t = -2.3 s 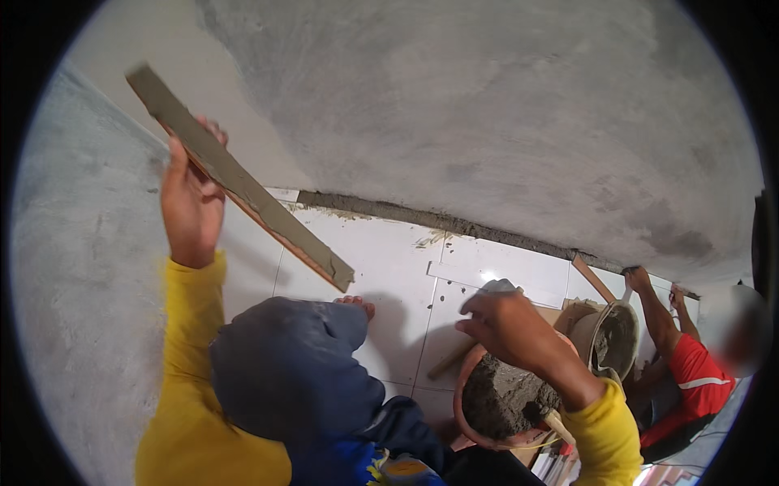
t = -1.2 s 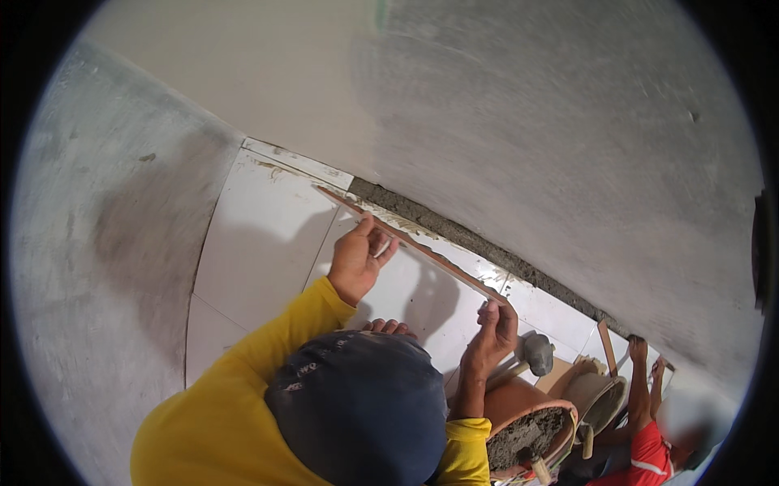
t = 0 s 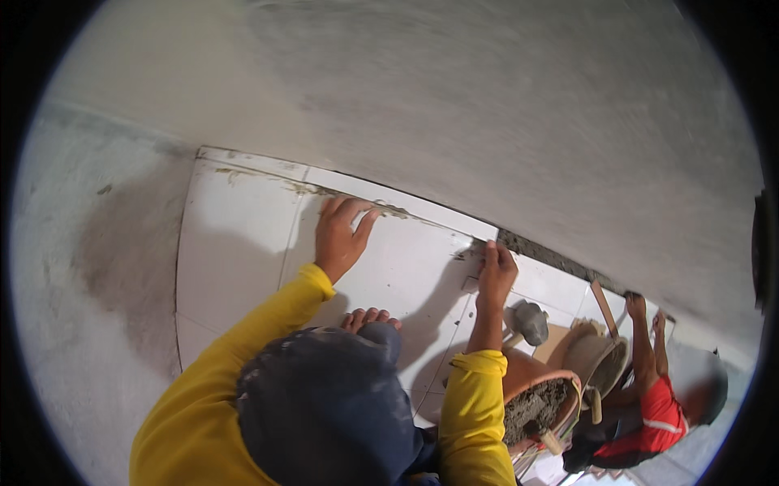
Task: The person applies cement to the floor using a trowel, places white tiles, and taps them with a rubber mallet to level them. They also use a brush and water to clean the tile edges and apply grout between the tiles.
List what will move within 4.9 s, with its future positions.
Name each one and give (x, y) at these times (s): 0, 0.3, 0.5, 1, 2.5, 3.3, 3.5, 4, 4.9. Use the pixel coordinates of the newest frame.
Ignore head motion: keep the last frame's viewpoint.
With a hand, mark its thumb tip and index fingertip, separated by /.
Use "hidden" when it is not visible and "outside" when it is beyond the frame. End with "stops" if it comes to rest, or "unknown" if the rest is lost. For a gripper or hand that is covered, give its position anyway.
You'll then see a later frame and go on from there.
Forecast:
rubber mallet with wooden handle: (523, 327) (523, 327) (523, 327) (520, 325) (525, 291) (482, 265) (381, 247) (323, 226) (493, 267)
left hand: (375, 214)/(370, 206) (380, 228)/(385, 204) (381, 229)/(385, 205) (379, 228)/(385, 203) (381, 225)/(384, 200) (394, 229)/(389, 196) (400, 236)/(393, 203) (403, 236)/(395, 205) (401, 226)/(401, 198)
right hand: (491, 241)/(483, 247) (487, 239)/(488, 242) (500, 254)/(499, 262) (510, 334)/(530, 307) (508, 268)/(531, 204) (485, 261)/(513, 190) (419, 242)/(447, 160) (372, 234)/(390, 155) (495, 263)/(522, 196)

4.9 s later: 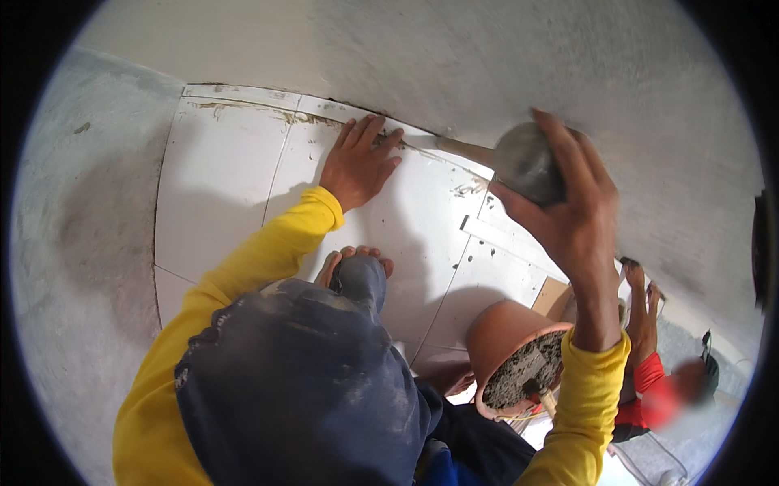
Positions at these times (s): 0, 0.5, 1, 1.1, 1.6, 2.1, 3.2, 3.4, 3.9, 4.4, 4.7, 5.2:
rubber mallet with wooden handle: (517, 163) (519, 167) (478, 263) (479, 261) (468, 272) (513, 229) (383, 133) (382, 127) (369, 128) (532, 156) (510, 165) (521, 160)
left hand: (396, 161)/(398, 131) (396, 159)/(403, 131) (396, 173)/(406, 144) (395, 174)/(405, 144) (395, 173)/(406, 144) (398, 171)/(407, 143) (417, 176)/(412, 143) (421, 174)/(413, 143) (421, 172)/(413, 141) (399, 155)/(400, 128) stops
right hand: (505, 188)/(537, 111) (507, 195)/(539, 120) (467, 307)/(442, 281) (467, 307)/(442, 278) (456, 317)/(430, 294) (495, 263)/(522, 205) (383, 171)/(409, 75) (375, 167)/(396, 71) (370, 166)/(384, 74) (516, 184)/(572, 106) (498, 196)/(538, 129) (500, 191)/(535, 142)

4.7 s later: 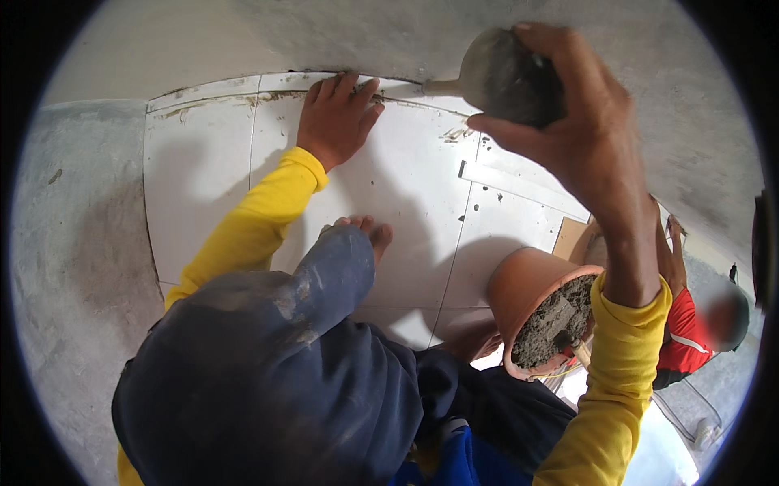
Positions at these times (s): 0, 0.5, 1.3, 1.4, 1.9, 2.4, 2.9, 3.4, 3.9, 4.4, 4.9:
rubber mallet with wooden handle: (493, 80) (504, 73) (539, 92) (541, 91) (532, 87) (523, 92) (490, 76) (320, 46) (330, 57) (560, 121) (575, 130)
left hand: (377, 107)/(375, 79) (375, 111)/(376, 82) (380, 126)/(384, 98) (379, 127)/(384, 98) (381, 126)/(385, 97) (374, 126)/(367, 91) (371, 128)/(358, 94) (377, 127)/(352, 92) (367, 131)/(347, 99) (307, 114)/(293, 85) (315, 115)/(296, 85)
right hand: (488, 121)/(514, 32) (489, 114)/(515, 47) (520, 127)/(554, 62) (521, 127)/(552, 58) (518, 123)/(541, 45) (520, 123)/(542, 38) (491, 109)/(504, 17) (321, 84)/outside (340, 98)/outside (542, 144)/(591, 76) (555, 150)/(605, 90)

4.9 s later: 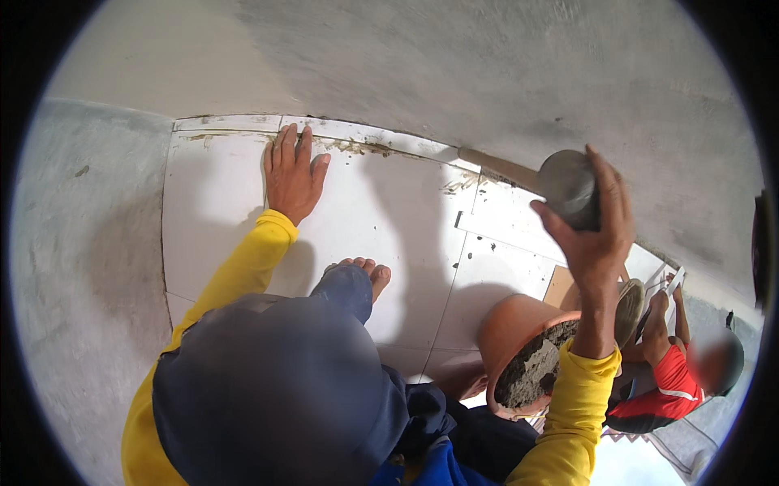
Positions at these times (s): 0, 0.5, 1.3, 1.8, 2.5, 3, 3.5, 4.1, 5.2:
rubber mallet with wooden handle: (556, 186) (631, 228) (537, 197) (538, 198) (586, 216) (560, 270) (547, 206) (575, 211) (365, 141)
left hand: (327, 160)/(312, 129) (468, 212)/(476, 181) (441, 205)/(431, 169) (433, 203)/(422, 168) (423, 195)/(409, 169) (472, 209)/(471, 182) (412, 182)/(405, 156) (373, 173)/(365, 146) (279, 168)/(271, 133)
right hand: (538, 204)/(586, 146) (619, 245)/(660, 200) (520, 225)/(572, 168) (518, 226)/(570, 167) (567, 237)/(613, 180) (554, 291)/(582, 235) (521, 237)/(585, 182) (560, 231)/(604, 176) (372, 182)/(415, 101)

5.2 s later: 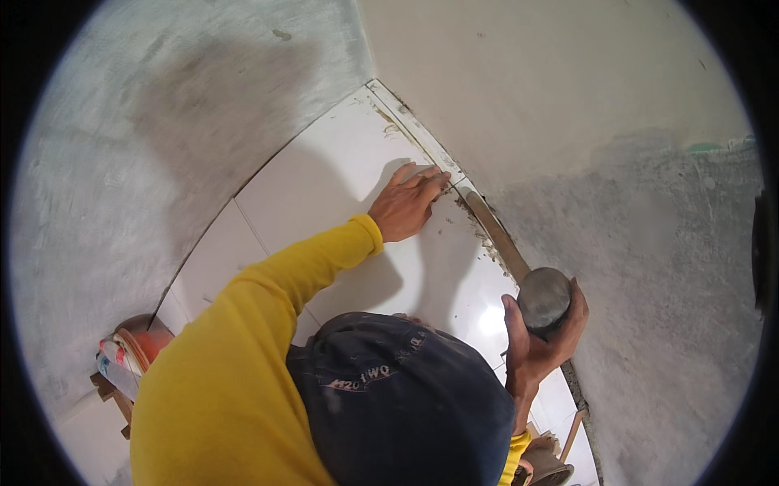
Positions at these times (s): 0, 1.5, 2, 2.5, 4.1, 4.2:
rubber mallet with wooden handle: (536, 288) (444, 385) stops
orange water bucket with wire handle: hidden hidden (176, 462) (192, 442) (174, 435) (181, 423)
left hand: (426, 204)/(447, 176) (512, 330)/(531, 334) (330, 352)/(330, 333) (182, 427)/(177, 426) (96, 386)/(116, 399) (99, 371)/(119, 386)
right hand: (505, 305)/(578, 288) (521, 446)/(529, 431) (573, 461)/(574, 459) (594, 433)/(595, 430) (594, 454)/(595, 451) (594, 452)/(596, 449)

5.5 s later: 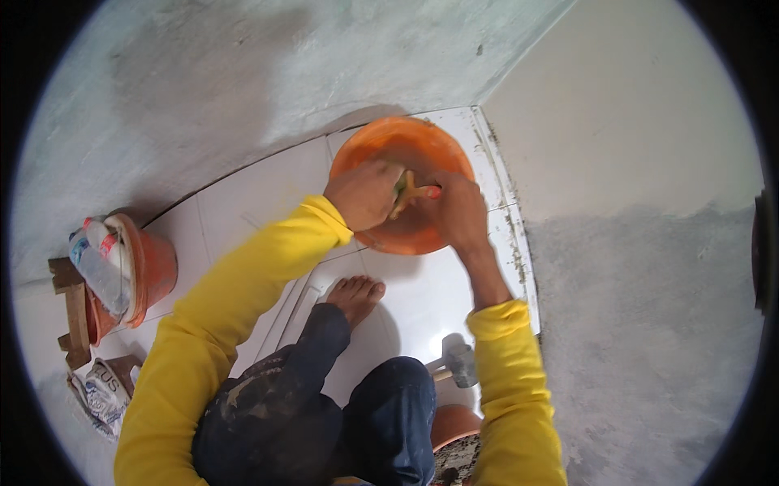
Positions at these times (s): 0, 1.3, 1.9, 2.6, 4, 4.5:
paintbrush with red-tipped wooden handle: (411, 192) (464, 207) (523, 145) (487, 110) (517, 157) (488, 110)
left hand: (390, 192)/(400, 170) (377, 174)/(392, 149) (318, 154)/(330, 139) (258, 165)/(265, 151) (239, 153)/(247, 140) (245, 150)/(253, 138)
right hand: (421, 200)/(430, 188) (431, 211)/(449, 175) (532, 146)/(542, 137) (488, 112)/(497, 106) (527, 161)/(530, 149) (490, 116)/(498, 109)

